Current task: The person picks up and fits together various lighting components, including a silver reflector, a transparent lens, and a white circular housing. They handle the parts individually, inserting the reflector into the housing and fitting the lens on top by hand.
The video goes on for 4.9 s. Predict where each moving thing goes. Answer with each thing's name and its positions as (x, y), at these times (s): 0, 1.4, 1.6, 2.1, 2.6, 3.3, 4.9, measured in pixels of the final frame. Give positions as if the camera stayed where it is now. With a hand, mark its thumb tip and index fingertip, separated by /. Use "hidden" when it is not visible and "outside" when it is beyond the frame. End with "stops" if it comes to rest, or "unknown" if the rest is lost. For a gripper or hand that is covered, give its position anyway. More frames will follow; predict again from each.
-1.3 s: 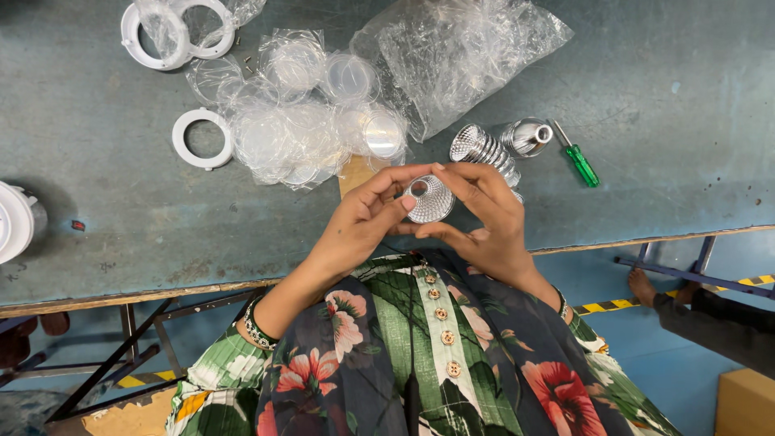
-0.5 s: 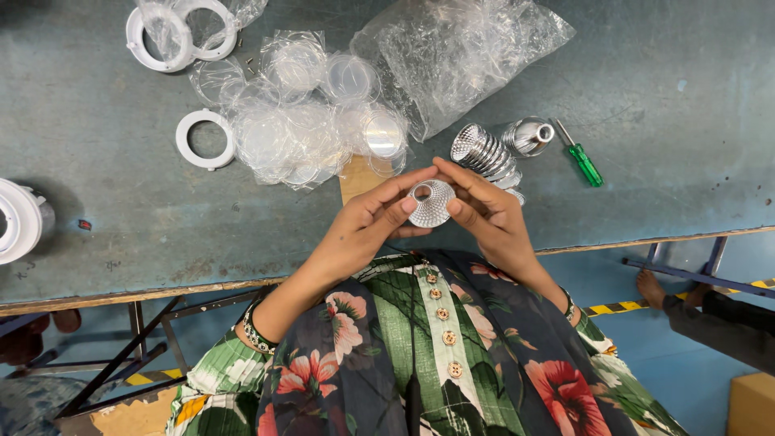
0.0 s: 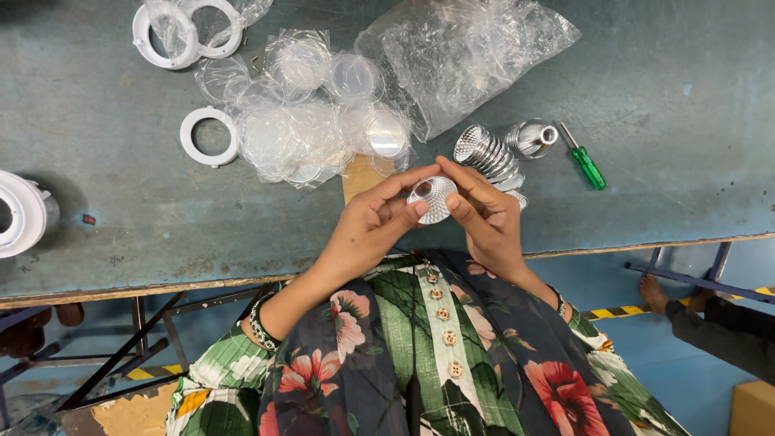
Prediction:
silver faceted reflector cup: (432, 199) (416, 185) (418, 191) (420, 191) (417, 195) (401, 195) outside
left hand: (422, 209)/(434, 168) (413, 193)/(420, 154) (415, 199)/(422, 160) (418, 202)/(424, 167) (419, 204)/(426, 167) (392, 178)/(407, 169) outside
right hand: (447, 201)/(442, 162) (425, 200)/(426, 152) (433, 190)/(420, 149) (426, 188)/(417, 160) (424, 185)/(412, 167) (419, 197)/(401, 158) (559, 171)/(609, 127)

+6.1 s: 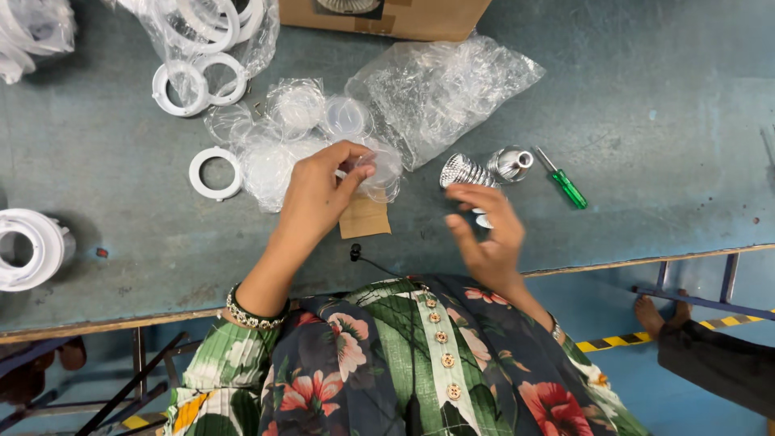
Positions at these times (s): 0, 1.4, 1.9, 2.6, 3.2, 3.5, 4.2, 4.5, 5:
clear round lens: (379, 168) (409, 227) (405, 229) (406, 224) (413, 209) (430, 200) (411, 212) (400, 228) (418, 230)
thin clear protective film: hidden hidden hidden hidden (389, 215) (362, 215) (364, 219) (367, 227) (363, 218)
left hand: (370, 171)/(366, 154) (382, 225)/(392, 222) (391, 229)/(393, 236) (392, 230)/(383, 232) (366, 217)/(376, 223) (345, 201)/(356, 210) (389, 229)/(396, 221) (396, 238)/(407, 231) (382, 223)/(392, 217)
right hand: (449, 214)/(457, 192) (419, 221)/(411, 215) (410, 223)/(410, 208) (414, 224)/(409, 219) (433, 210)/(425, 213) (448, 209)/(439, 211) (428, 216)/(428, 187) (407, 246)/(400, 199) (430, 246)/(401, 206)

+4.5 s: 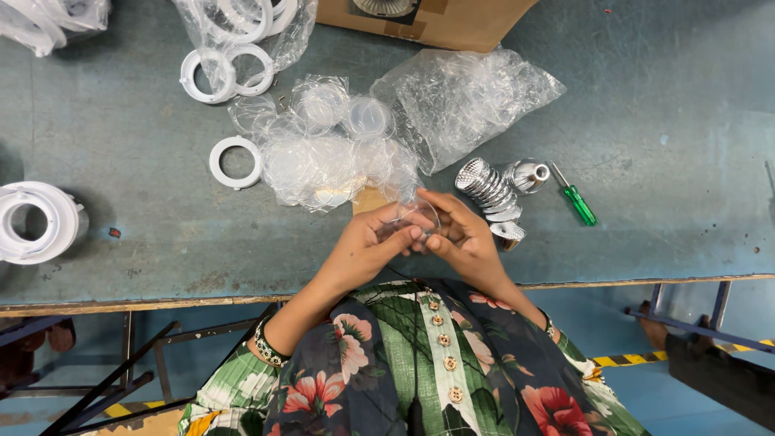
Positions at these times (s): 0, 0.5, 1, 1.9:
clear round lens: (417, 224) (434, 227) (442, 235) (433, 219)
left hand: (417, 233)/(427, 227) (403, 216)/(414, 212) (401, 214)/(411, 206) (391, 211)/(400, 198)
right hand: (427, 241)/(422, 194) (451, 243)/(422, 201) (478, 235)/(431, 200) (459, 203)/(421, 202)

